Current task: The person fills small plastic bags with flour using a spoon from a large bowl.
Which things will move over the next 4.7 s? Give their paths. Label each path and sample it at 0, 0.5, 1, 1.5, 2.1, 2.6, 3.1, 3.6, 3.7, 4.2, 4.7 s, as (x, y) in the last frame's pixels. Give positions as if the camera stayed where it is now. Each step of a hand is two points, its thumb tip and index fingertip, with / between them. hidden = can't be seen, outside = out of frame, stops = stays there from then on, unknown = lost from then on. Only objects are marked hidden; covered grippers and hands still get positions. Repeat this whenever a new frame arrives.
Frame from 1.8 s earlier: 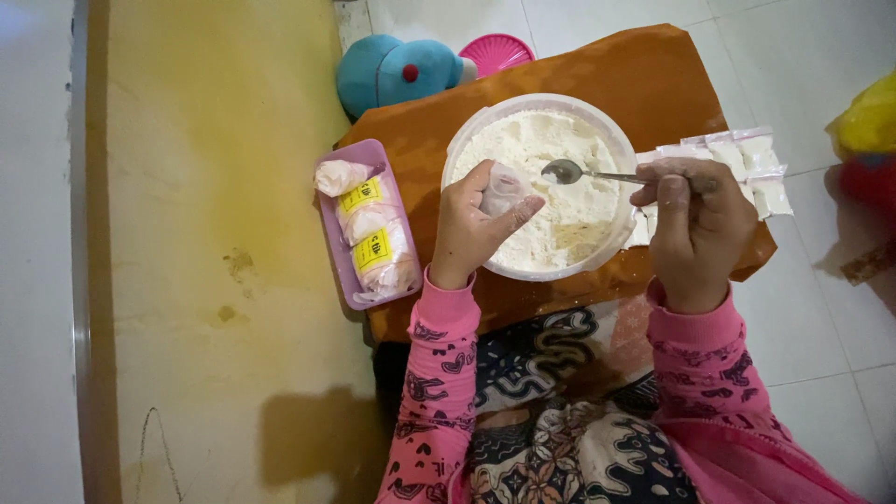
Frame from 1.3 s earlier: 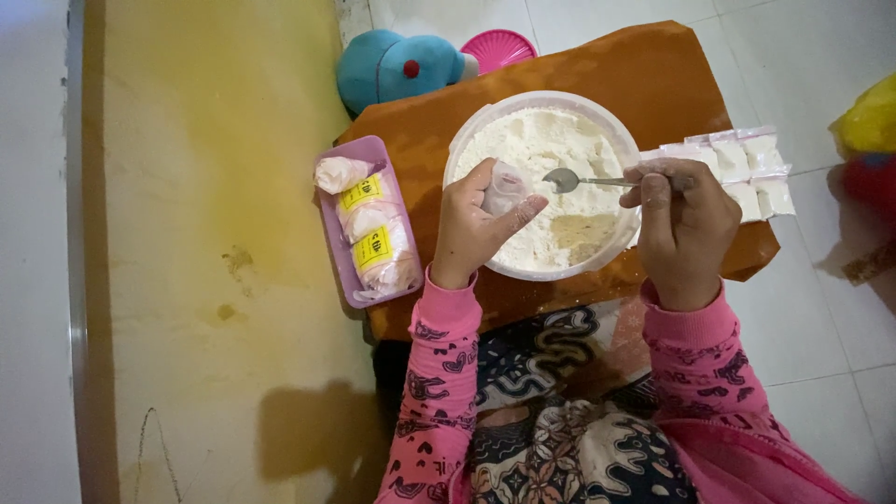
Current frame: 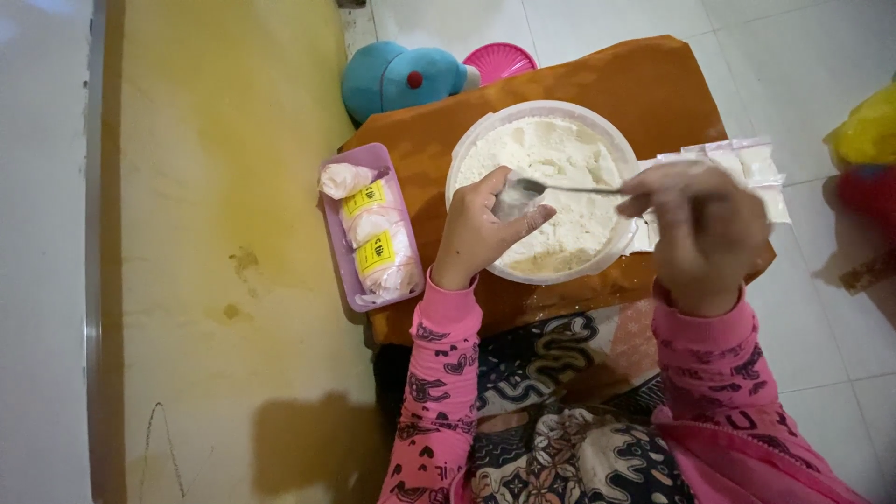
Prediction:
long metal spoon: (595, 190) (678, 172) (671, 175) (671, 176) (670, 177) (670, 177) (669, 178) (668, 176) (668, 176) (661, 178) (606, 171)
small clear plastic bag: (514, 202) (510, 196) (509, 194) (509, 195) (509, 195) (509, 195) (509, 195) (510, 194) (510, 194) (505, 192) (499, 189)
left hand: (551, 216)/(522, 206) (546, 211)/(517, 204) (544, 209)/(517, 200) (543, 209)/(514, 204) (545, 210)/(515, 203) (545, 210)/(513, 204) (545, 210)/(514, 204) (544, 211)/(513, 205) (545, 210)/(512, 205) (542, 208)/(517, 199) (535, 197)/(514, 193)
right hand: (660, 182)/(663, 193) (775, 185)/(771, 185) (732, 173)/(731, 171) (732, 170)/(729, 172) (732, 173)/(728, 173) (731, 174)/(728, 176) (731, 172)/(726, 173) (732, 174)/(724, 174) (730, 176)/(725, 173) (727, 178)/(717, 176) (660, 164)/(633, 165)

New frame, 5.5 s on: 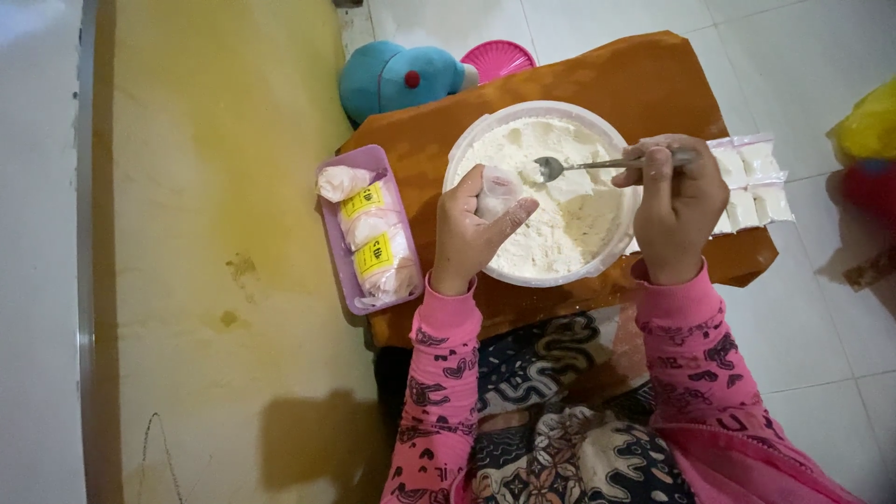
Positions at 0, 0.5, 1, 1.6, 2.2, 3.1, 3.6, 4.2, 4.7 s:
long metal spoon: (606, 164) (653, 153) (654, 152) (665, 155) (628, 180) (654, 188) stops
small clear plastic bag: (497, 193) (504, 197) (504, 198) (511, 202) (516, 205) (504, 203) stops
left hand: (536, 202)/(511, 197) (540, 211)/(509, 205) (540, 211)/(507, 208) (547, 215)/(510, 207) stops
right hand: (666, 142)/(645, 151) (727, 139)/(718, 142) (726, 145)/(716, 149) (756, 134)/(746, 144) (705, 152)/(698, 160) (733, 196)/(735, 196) (729, 186)/(728, 190) (724, 188)/(724, 188) (718, 188)/(720, 185)

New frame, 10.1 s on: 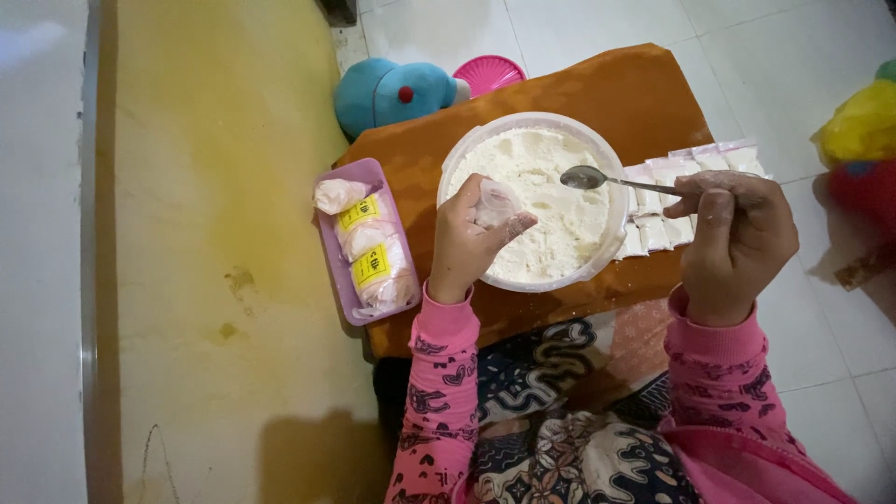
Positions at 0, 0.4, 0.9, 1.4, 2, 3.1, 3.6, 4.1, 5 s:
long metal spoon: (652, 188) (651, 188) (653, 190) (638, 182) (588, 179) (643, 161) (572, 214) (620, 194) (654, 183)
left hand: (538, 222)/(501, 209) (537, 222)/(500, 209) (535, 221)/(501, 208) (534, 217)/(500, 206) (527, 205)/(498, 206) (537, 222)/(506, 213) (541, 227)/(513, 212) (537, 227)/(506, 214) (528, 220)/(499, 208)
right hand: (716, 189)/(715, 187) (715, 189)/(714, 187) (716, 190)/(715, 188) (694, 183)/(692, 179) (628, 161)/(614, 166) (731, 128)/(731, 131) (614, 217)/(621, 221) (700, 210)/(706, 216) (716, 185)/(716, 183)

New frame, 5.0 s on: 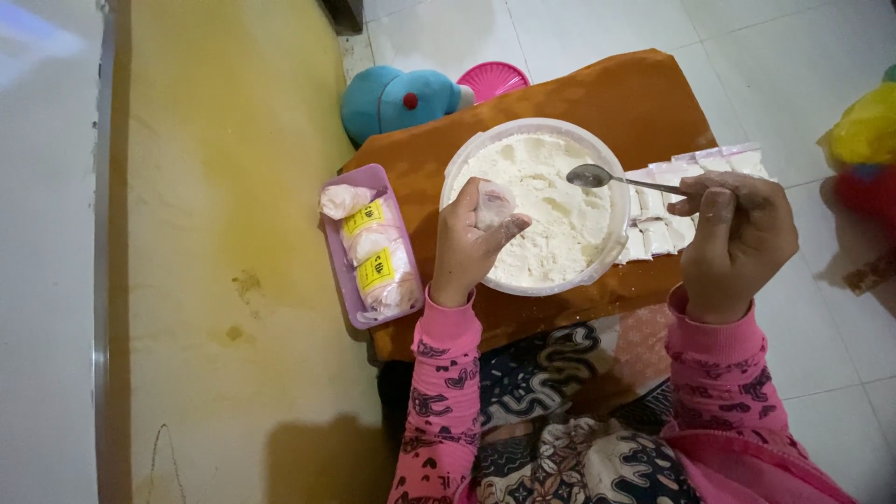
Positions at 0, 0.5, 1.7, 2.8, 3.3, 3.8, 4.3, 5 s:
long metal spoon: (657, 186) (656, 187) (646, 195) (585, 179) (568, 176) (632, 152) (612, 169) (661, 184)
left hand: (532, 222)/(503, 210) (535, 223)/(500, 213) (534, 222)/(503, 212) (521, 207)/(488, 207) (522, 208)/(489, 208) (533, 222)/(505, 211) stops
right hand: (718, 188)/(718, 186) (717, 189)/(720, 190) (707, 193)/(706, 191) (628, 161)/(613, 169) (610, 149)/(601, 155) (709, 121)/(709, 127) (677, 133)/(678, 139) (739, 182)/(748, 187)

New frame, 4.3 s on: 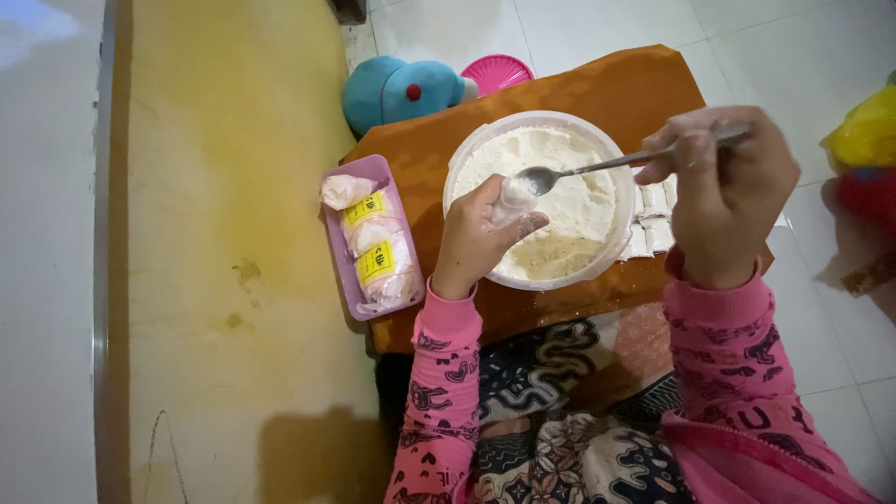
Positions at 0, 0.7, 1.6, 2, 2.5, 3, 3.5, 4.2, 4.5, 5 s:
long metal spoon: (623, 161) (671, 177) (665, 189) (667, 190) (671, 190) (668, 191) (664, 192) (663, 193) (662, 193) (641, 196)
small clear plastic bag: (512, 203) (503, 202) (503, 203) (502, 202) (500, 201) (501, 202) (501, 201) (500, 203) (500, 202) (486, 194)
left hand: (546, 222)/(519, 208) (540, 218)/(512, 202) (541, 218)/(513, 205) (541, 217)/(512, 203) (538, 215)/(509, 204) (540, 217)/(511, 205) (539, 215)/(508, 205) (539, 216)/(510, 205) (539, 216)/(509, 206) (518, 201)/(497, 185)
right hand: (690, 125)/(692, 131) (752, 176)/(760, 181) (727, 174)/(726, 178) (732, 176)/(730, 178) (739, 177)/(738, 178) (736, 178)/(733, 180) (729, 177)/(729, 180) (726, 180)/(725, 178) (726, 180)/(726, 180) (698, 189)/(698, 189)

